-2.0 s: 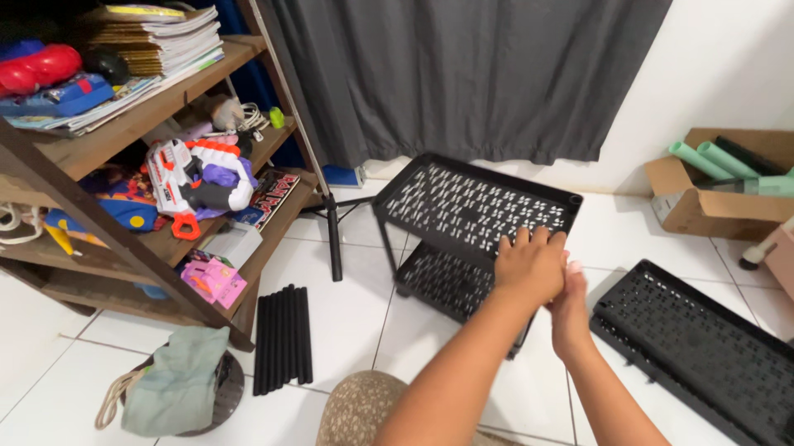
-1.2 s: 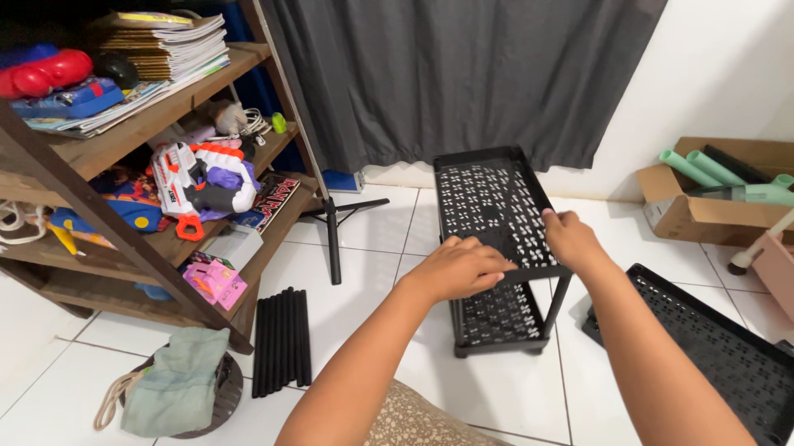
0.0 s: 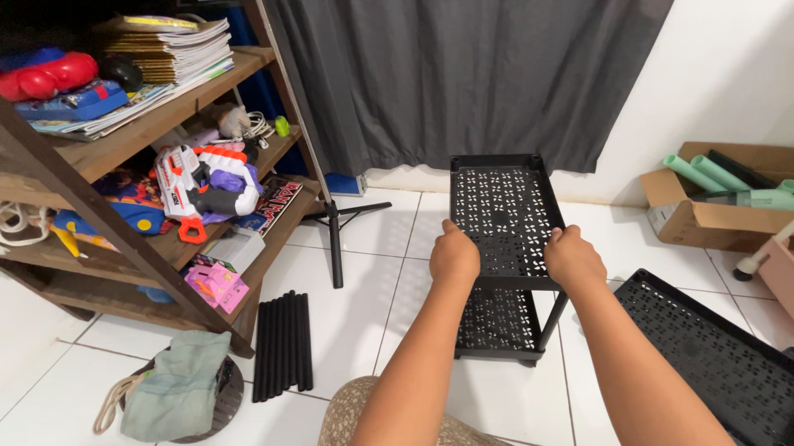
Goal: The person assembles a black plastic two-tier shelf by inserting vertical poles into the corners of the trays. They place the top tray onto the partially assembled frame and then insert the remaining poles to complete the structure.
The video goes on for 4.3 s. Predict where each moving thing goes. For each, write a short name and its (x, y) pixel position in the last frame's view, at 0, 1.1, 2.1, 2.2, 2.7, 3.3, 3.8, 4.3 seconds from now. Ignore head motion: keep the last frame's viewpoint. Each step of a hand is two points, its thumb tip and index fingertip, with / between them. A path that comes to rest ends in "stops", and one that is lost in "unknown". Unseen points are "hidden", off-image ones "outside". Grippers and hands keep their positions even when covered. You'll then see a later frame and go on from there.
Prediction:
black plastic pole: hidden hidden hidden hidden hidden (327, 259) (427, 170) (436, 183)
left hand: (461, 243)/(447, 228) (322, 322)/(317, 314) (284, 361)/(268, 350) (284, 361)/(266, 350) (278, 357)/(261, 346) (339, 298)/(338, 295) (446, 222)/(435, 202) (448, 240)/(441, 221)
right hand: (558, 229)/(567, 239) (457, 216)/(471, 179) (311, 355)/(297, 322) (311, 354)/(298, 322) (314, 354)/(304, 323) (378, 296)/(365, 274) (445, 264)/(454, 240) (450, 270)/(457, 268)

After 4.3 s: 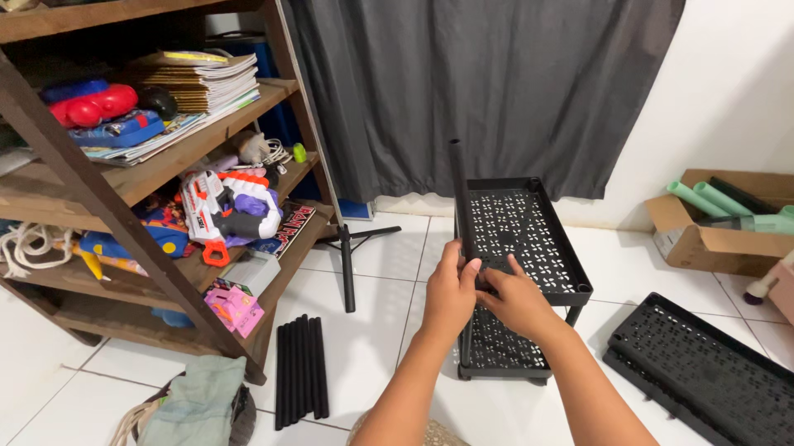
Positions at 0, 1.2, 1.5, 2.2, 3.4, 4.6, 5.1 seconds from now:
black two-tier plastic shelf: (515, 260) (513, 261) (511, 260) (513, 260) (513, 261) (514, 262) (484, 259)
black plastic pole: (463, 208) (472, 212) (481, 211) (464, 219) (472, 222) (472, 222) (439, 220)
left hand: (476, 263)/(468, 244) (476, 265)/(469, 244) (477, 266)/(471, 247) (471, 268)/(464, 249) (485, 208)/(481, 214) (485, 210)/(484, 219) (448, 213)/(446, 214)
right hand: (476, 293)/(483, 291) (476, 292)/(478, 289) (479, 292)/(478, 286) (472, 293)/(479, 289) (477, 298)/(481, 291) (473, 298)/(476, 286) (443, 299)/(445, 293)

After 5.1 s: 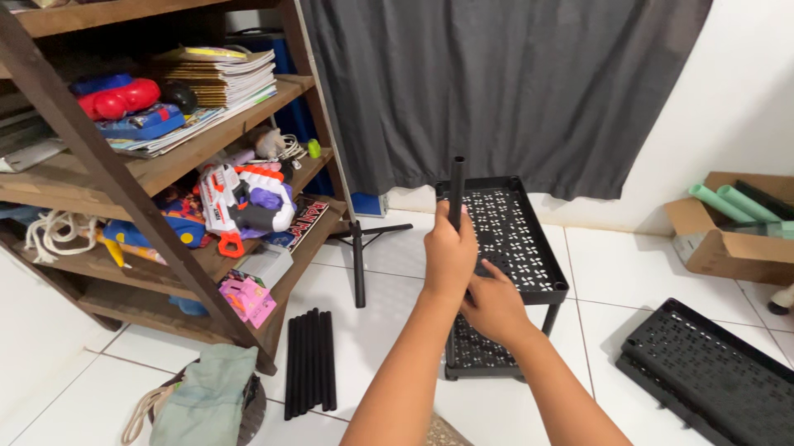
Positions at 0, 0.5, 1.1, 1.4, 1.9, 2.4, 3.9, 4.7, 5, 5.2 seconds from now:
black two-tier plastic shelf: (499, 258) (455, 245) stops
black plastic pole: (455, 217) (406, 205) stops
black plastic pole: hidden hidden hidden hidden (338, 345) (339, 346) (479, 225) (538, 177) stops
left hand: (464, 210)/(462, 211) (419, 195)/(419, 194) (369, 267)/(358, 253) (337, 342)/(335, 329) (350, 379)/(349, 370) (353, 378)/(351, 368) (430, 279)/(427, 260) (476, 268)/(473, 268) stops
right hand: (456, 296)/(459, 291) (418, 280)/(423, 270) (371, 308)/(387, 269) (365, 358)/(359, 315) (364, 362)/(354, 318) (364, 360)/(356, 319) (441, 292)/(449, 279) (513, 248)/(526, 237) stops

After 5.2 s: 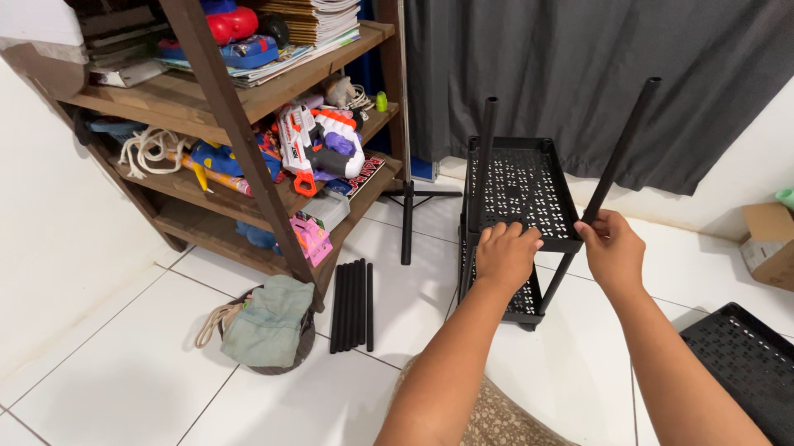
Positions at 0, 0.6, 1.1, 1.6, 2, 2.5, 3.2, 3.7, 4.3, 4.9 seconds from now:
left hand: (539, 242)/(535, 239) (539, 244)/(535, 240) (538, 245)/(535, 240) (538, 244)/(534, 241) (539, 243)/(535, 240) (538, 243)/(534, 242) (537, 245)/(534, 243) (538, 245)/(534, 243) (503, 145)/(483, 135) (499, 143)/(498, 146)
right hand: (579, 224)/(593, 217) (577, 229)/(591, 218) (575, 230)/(589, 222) (576, 234)/(588, 227) (574, 224)/(594, 214) (589, 196)/(603, 184) (589, 201)/(601, 190) stops

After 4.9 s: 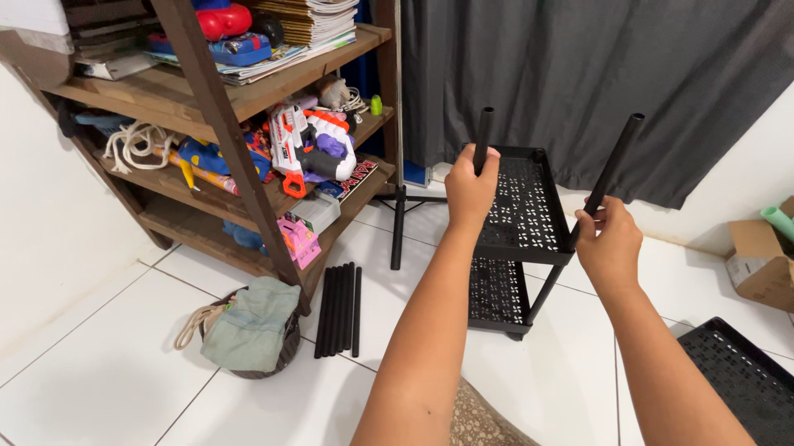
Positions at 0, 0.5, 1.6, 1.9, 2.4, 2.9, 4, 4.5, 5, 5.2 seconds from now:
black two-tier plastic shelf: (511, 223) (511, 223) (530, 237) (536, 237) (528, 244) stops
black plastic pole: (478, 171) (476, 172) (550, 200) (582, 205) (644, 215) (608, 234) stops
black plastic pole: (604, 181) (604, 181) (619, 158) stops
black plastic pole: (357, 311) (357, 311) (357, 311) (357, 311) (357, 311) (357, 311) (360, 302) (361, 302) (368, 271) (374, 260)
left hand: (494, 152)/(492, 154) (494, 152)/(492, 157) (546, 185)/(560, 183) (520, 237)/(515, 227) (523, 249)/(512, 239) (535, 240)/(529, 227) (367, 336)/(363, 331) (368, 337)/(368, 329) (381, 316)/(375, 300) (390, 300)/(380, 291)
right hand: (580, 213)/(591, 204) (579, 212)/(593, 205) (511, 259)/(515, 252) (537, 260)/(539, 264) (586, 264)/(576, 270) (593, 248)/(653, 235) (393, 327)/(390, 284) (393, 327)/(390, 284) (405, 323)/(389, 284) (408, 325)/(391, 285)

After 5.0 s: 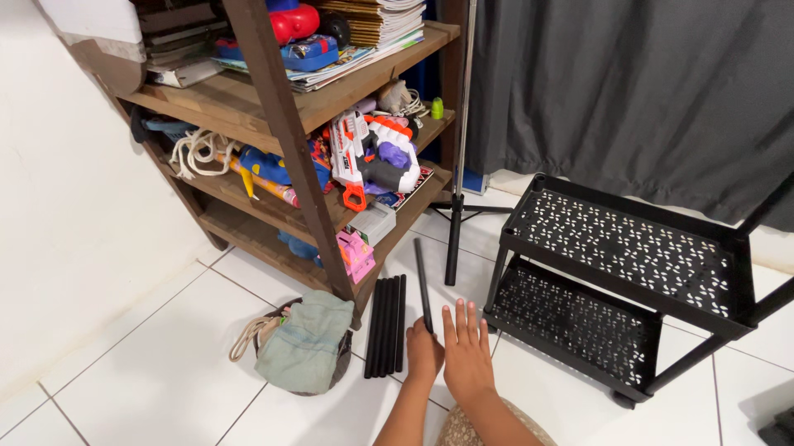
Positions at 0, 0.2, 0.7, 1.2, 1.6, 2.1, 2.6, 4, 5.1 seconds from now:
black two-tier plastic shelf: (608, 278) (608, 278) (608, 278) (608, 278) (632, 290) (649, 305) stops
black plastic pole: (423, 289) (430, 278) (441, 269) (480, 242) (513, 214) (536, 190) (575, 194) (584, 191) (583, 190)
left hand: (433, 337)/(427, 318) (444, 321)/(434, 310) (452, 314)/(441, 305) (483, 286)/(476, 290) (526, 267)/(522, 258) (556, 245)/(541, 232) (563, 256)/(547, 237) (563, 259)/(546, 250) (564, 259)/(548, 248)
right hand: (463, 350)/(448, 306) (467, 353)/(450, 308) (463, 347)/(454, 304) (530, 288)/(544, 250) (595, 301)/(574, 269) (601, 315)/(596, 292) stops

